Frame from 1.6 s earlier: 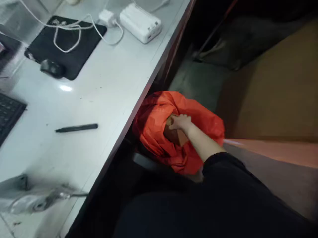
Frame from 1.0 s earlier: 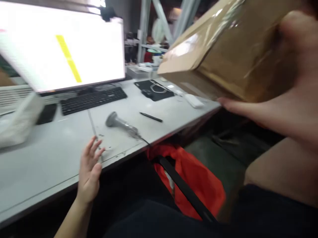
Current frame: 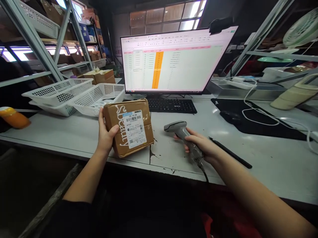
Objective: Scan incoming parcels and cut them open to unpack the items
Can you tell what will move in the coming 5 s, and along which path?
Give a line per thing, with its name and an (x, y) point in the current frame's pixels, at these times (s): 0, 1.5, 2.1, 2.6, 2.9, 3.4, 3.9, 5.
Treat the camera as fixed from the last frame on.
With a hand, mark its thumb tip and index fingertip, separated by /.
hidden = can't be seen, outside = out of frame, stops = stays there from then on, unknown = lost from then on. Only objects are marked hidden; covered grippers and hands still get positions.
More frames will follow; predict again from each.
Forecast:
cardboard box with white logo: (129, 127) hidden (134, 137) (130, 128) (136, 131) (128, 128) (121, 126) (127, 129)
black utility knife: (231, 153) hidden hidden (219, 144) (210, 137) (162, 149) (162, 147) (153, 143)
right hand: (182, 137)/(182, 126) (182, 118)/(180, 115) (179, 110)/(180, 107) (221, 148)/(217, 140) (201, 129)/(197, 125) (159, 136)/(158, 137) (156, 134)/(152, 134) (142, 142)/(135, 138)

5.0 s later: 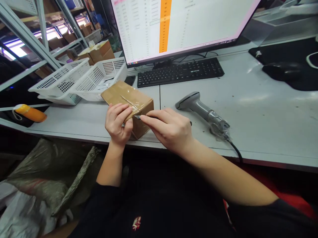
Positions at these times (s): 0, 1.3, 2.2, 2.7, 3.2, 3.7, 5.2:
cardboard box with white logo: (129, 108) (138, 106) (143, 113) (148, 111) (149, 112) (148, 115) (164, 125)
black utility knife: (161, 120) (169, 118) (170, 84) (176, 136) (195, 125) (189, 133) (226, 125)
left hand: (129, 118)/(133, 109) (130, 119)/(128, 100) (144, 130)/(138, 118) (149, 126)/(149, 117) (147, 125)/(149, 118) (152, 126)/(149, 111) (158, 160)/(148, 143)
right hand: (149, 121)/(139, 117) (165, 117)/(159, 114) (157, 82)/(154, 89) (171, 136)/(159, 133) (180, 125)/(170, 118) (188, 123)/(181, 112) (162, 133)/(151, 136)

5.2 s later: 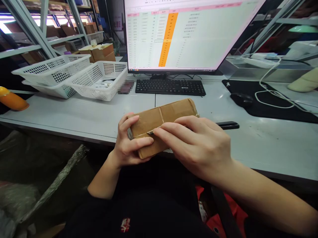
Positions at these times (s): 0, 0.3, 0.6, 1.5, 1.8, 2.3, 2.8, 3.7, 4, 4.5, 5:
cardboard box with white logo: (163, 127) (135, 111) (144, 116) (142, 121) (141, 120) (141, 122) (146, 123) (141, 123) (148, 123) (146, 125) (144, 122)
black utility knife: (219, 126) (197, 118) (180, 117) (182, 110) (178, 107) (184, 110) (187, 110) (192, 111) (218, 117) (250, 124) (250, 124)
left hand: (155, 157)/(147, 141) (152, 137)/(131, 114) (170, 163)/(178, 148) (139, 131)/(134, 124) (139, 131)/(135, 124) (140, 131)/(134, 124) (139, 131)/(134, 124) (140, 131)/(134, 124) (135, 130)/(132, 124) (150, 111)/(150, 100) (148, 96)/(153, 92)
right hand: (166, 131)/(156, 133) (186, 122)/(182, 115) (174, 109)/(175, 108) (141, 114)/(139, 116) (138, 115)/(139, 119) (142, 115)/(143, 120) (180, 115)/(176, 125) (147, 115)/(148, 122) (201, 109)/(197, 120) (209, 108)/(204, 103) (153, 128)/(155, 120)

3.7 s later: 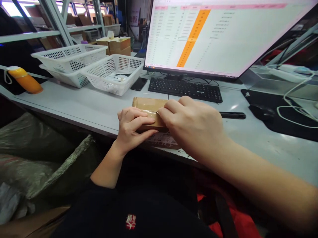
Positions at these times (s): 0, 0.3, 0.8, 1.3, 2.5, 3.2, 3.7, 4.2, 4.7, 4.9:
cardboard box with white logo: (160, 121) (168, 122) (164, 124) (164, 121) (173, 122) (157, 124) (60, 98) (73, 91) (75, 93) (78, 92)
grey barcode scanner: (214, 131) (214, 131) (214, 131) (214, 131) (214, 131) (214, 131) (214, 131) (214, 131) (224, 121) (242, 109)
black utility knife: (226, 115) (250, 125) (280, 138) stops
light blue product box: hidden hidden hidden (158, 112) (166, 117) (179, 99) (166, 83) (158, 115) stops
left hand: (158, 129)/(152, 121) (155, 127)/(150, 120) (171, 110)/(169, 99) (170, 94)/(174, 91) (138, 117)/(133, 119) (148, 141)/(140, 122) (86, 120)/(61, 106) (94, 123)/(76, 111) (94, 118)/(60, 110) (102, 127)/(93, 121)
right hand: (170, 113)/(167, 121) (233, 115)/(223, 126) (229, 116)/(224, 110) (173, 128)/(174, 120) (220, 110)/(216, 116) (199, 102)/(185, 67) (187, 106)/(191, 78) (189, 117)/(198, 101) (205, 114)/(203, 111) (216, 105)/(213, 103)

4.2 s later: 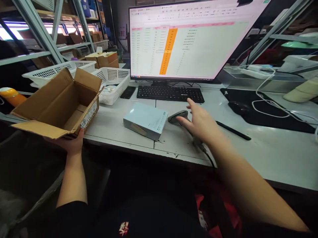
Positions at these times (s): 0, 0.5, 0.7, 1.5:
cardboard box with white logo: (62, 106) (65, 107) (66, 107) (77, 106)
grey barcode scanner: (186, 126) (205, 118) (219, 106) (195, 117)
left hand: (84, 134)/(67, 124) (84, 129)/(51, 125) (93, 137)/(84, 131) (117, 129)/(118, 124)
right hand: (172, 119)/(179, 103) (185, 115)/(184, 113) (189, 107)/(188, 106) (189, 105)/(186, 111)

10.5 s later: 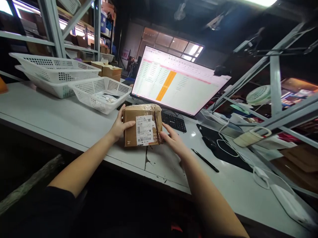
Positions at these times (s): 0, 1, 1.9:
crumpled taped cardboard parcel: (143, 126) (141, 127) (130, 119)
left hand: (134, 121)/(126, 104) (134, 125)/(125, 105) (127, 119)/(112, 101)
right hand: (161, 132)/(162, 121) (168, 170)/(177, 146) (177, 132)/(174, 131)

